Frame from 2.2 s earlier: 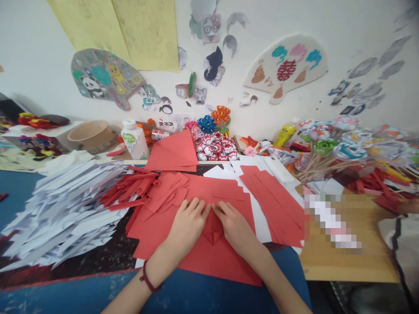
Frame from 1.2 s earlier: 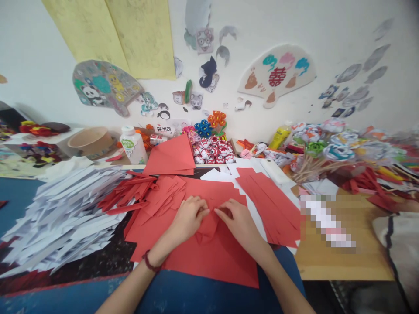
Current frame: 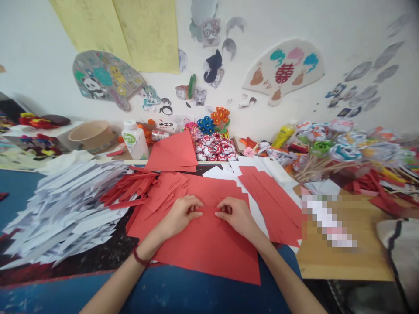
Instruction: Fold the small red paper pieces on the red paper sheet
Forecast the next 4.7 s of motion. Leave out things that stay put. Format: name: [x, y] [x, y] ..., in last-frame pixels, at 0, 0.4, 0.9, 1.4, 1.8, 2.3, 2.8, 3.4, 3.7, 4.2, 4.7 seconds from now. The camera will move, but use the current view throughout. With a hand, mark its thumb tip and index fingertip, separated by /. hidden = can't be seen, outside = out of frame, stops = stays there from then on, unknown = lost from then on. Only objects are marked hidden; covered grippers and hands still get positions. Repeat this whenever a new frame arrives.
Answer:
left hand: [203, 212]/[203, 210] [202, 210]/[202, 209] [201, 208]/[206, 209] [199, 216]/[207, 213] [199, 218]/[208, 214] [196, 216]/[204, 210] [191, 212]/[201, 206] [202, 220]/[210, 212] [200, 221]/[211, 212] [201, 218]/[205, 212] [202, 212]/[200, 216]
right hand: [217, 213]/[217, 210] [218, 209]/[216, 211] [222, 208]/[215, 211] [224, 215]/[216, 216] [220, 215]/[215, 217] [229, 221]/[214, 211] [231, 218]/[216, 209] [225, 217]/[211, 210] [225, 218]/[210, 211] [217, 224]/[215, 214] [218, 215]/[222, 220]

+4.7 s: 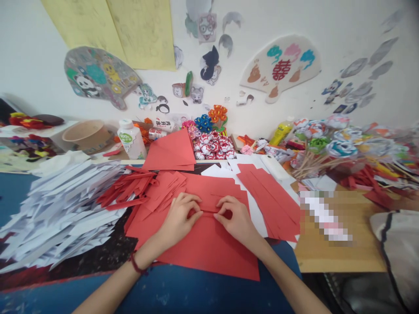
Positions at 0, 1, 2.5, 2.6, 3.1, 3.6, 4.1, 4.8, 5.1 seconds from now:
small red paper piece: [208, 213] [207, 210] [211, 215] [211, 215] [212, 224] [204, 222] [190, 221] [130, 173] hidden
left hand: [201, 211]/[199, 214] [181, 217]/[201, 216] [199, 219]/[202, 216] [202, 217]/[202, 218] [206, 225]/[199, 230] [190, 224]/[194, 229] [169, 224]/[177, 225] [148, 185]/[152, 179] [162, 188]/[160, 186]
right hand: [217, 213]/[221, 218] [221, 214]/[222, 209] [223, 219]/[218, 215] [221, 216]/[217, 214] [222, 220]/[218, 226] [228, 222]/[215, 225] [210, 212]/[207, 221] [213, 203]/[210, 207] [213, 203]/[210, 208]

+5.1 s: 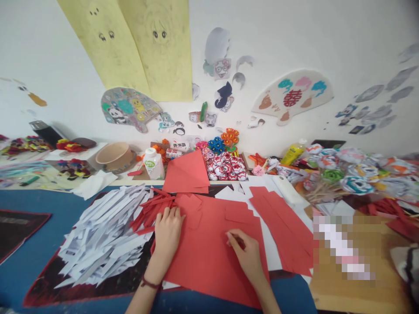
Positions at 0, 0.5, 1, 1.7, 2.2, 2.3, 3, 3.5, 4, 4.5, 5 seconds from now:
small red paper piece: hidden hidden hidden [229, 230] [228, 246] [228, 247] [224, 241] [224, 238] [229, 234] stops
left hand: [184, 215]/[181, 212] [179, 216]/[180, 212] [190, 205]/[186, 204] [213, 226]/[219, 219] [214, 250]/[222, 244] [215, 255]/[221, 246] [211, 243]/[216, 241] [212, 234]/[213, 230] [219, 254]/[228, 240] stops
right hand: [230, 234]/[227, 237] [230, 234]/[227, 236] [230, 234]/[227, 237] [235, 235]/[235, 222] [243, 247]/[235, 245] [241, 248]/[235, 245] [235, 244]/[234, 245] [236, 235]/[237, 239] [239, 232]/[238, 235] [238, 231]/[240, 232] [239, 229]/[243, 233]

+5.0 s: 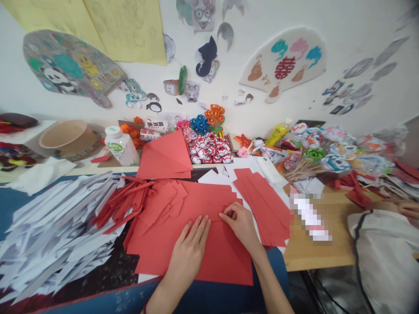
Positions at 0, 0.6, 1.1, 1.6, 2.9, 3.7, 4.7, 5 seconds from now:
small red paper piece: [213, 216] [211, 218] [211, 218] [213, 218] [215, 227] [217, 232] [211, 230] [210, 233]
left hand: [199, 240]/[210, 222] [201, 240]/[209, 222] [195, 240]/[209, 222] [200, 242]/[213, 225] [204, 227]/[201, 223] [206, 222]/[210, 226] [203, 209]/[202, 216] [205, 211]/[203, 218]
right hand: [221, 213]/[226, 217] [225, 234]/[214, 221] [224, 234]/[213, 220] [222, 233]/[212, 220] [233, 231]/[225, 222] [219, 223]/[218, 226] [215, 213]/[216, 219] [214, 212]/[216, 220]

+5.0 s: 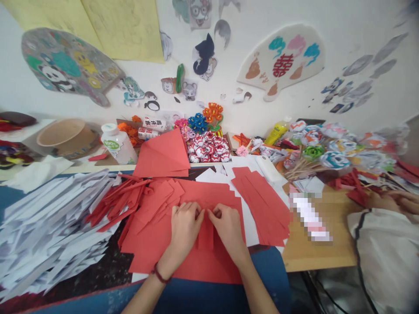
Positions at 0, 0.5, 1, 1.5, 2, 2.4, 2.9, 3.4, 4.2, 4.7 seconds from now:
small red paper piece: [206, 232] [206, 231] [205, 231] [205, 230] [204, 232] [205, 235] [205, 236] [209, 209] [207, 232] [208, 234]
left hand: [201, 209]/[199, 216] [199, 211]/[202, 210] [199, 215]/[203, 212] [196, 218]/[204, 209] [193, 221]/[205, 209] [185, 229]/[201, 217] [202, 216]/[200, 221] [195, 212]/[193, 207] [199, 216]/[201, 219] [200, 221]/[205, 215]
right hand: [211, 210]/[213, 218] [214, 213]/[208, 212] [213, 214]/[206, 210] [211, 214]/[205, 214] [208, 223]/[207, 210] [212, 227]/[211, 215] [214, 223]/[212, 215] [224, 212]/[223, 216] [213, 214]/[213, 219] [217, 221]/[209, 216]

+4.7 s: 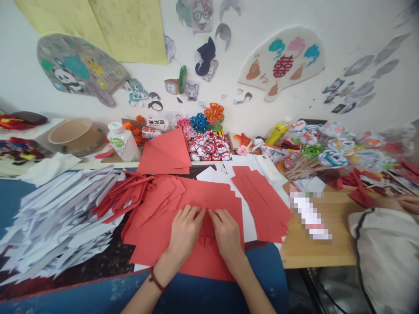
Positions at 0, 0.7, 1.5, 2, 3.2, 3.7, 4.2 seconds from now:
left hand: [200, 216]/[204, 210] [197, 219]/[205, 209] [198, 220]/[208, 209] [197, 218]/[209, 209] [194, 220]/[200, 216] [207, 211]/[206, 214] [198, 219]/[194, 219]
right hand: [216, 216]/[208, 211] [215, 216]/[206, 209] [213, 217]/[205, 215] [213, 221]/[206, 210] [217, 225]/[211, 216] [211, 215]/[211, 218] [214, 217]/[217, 224]

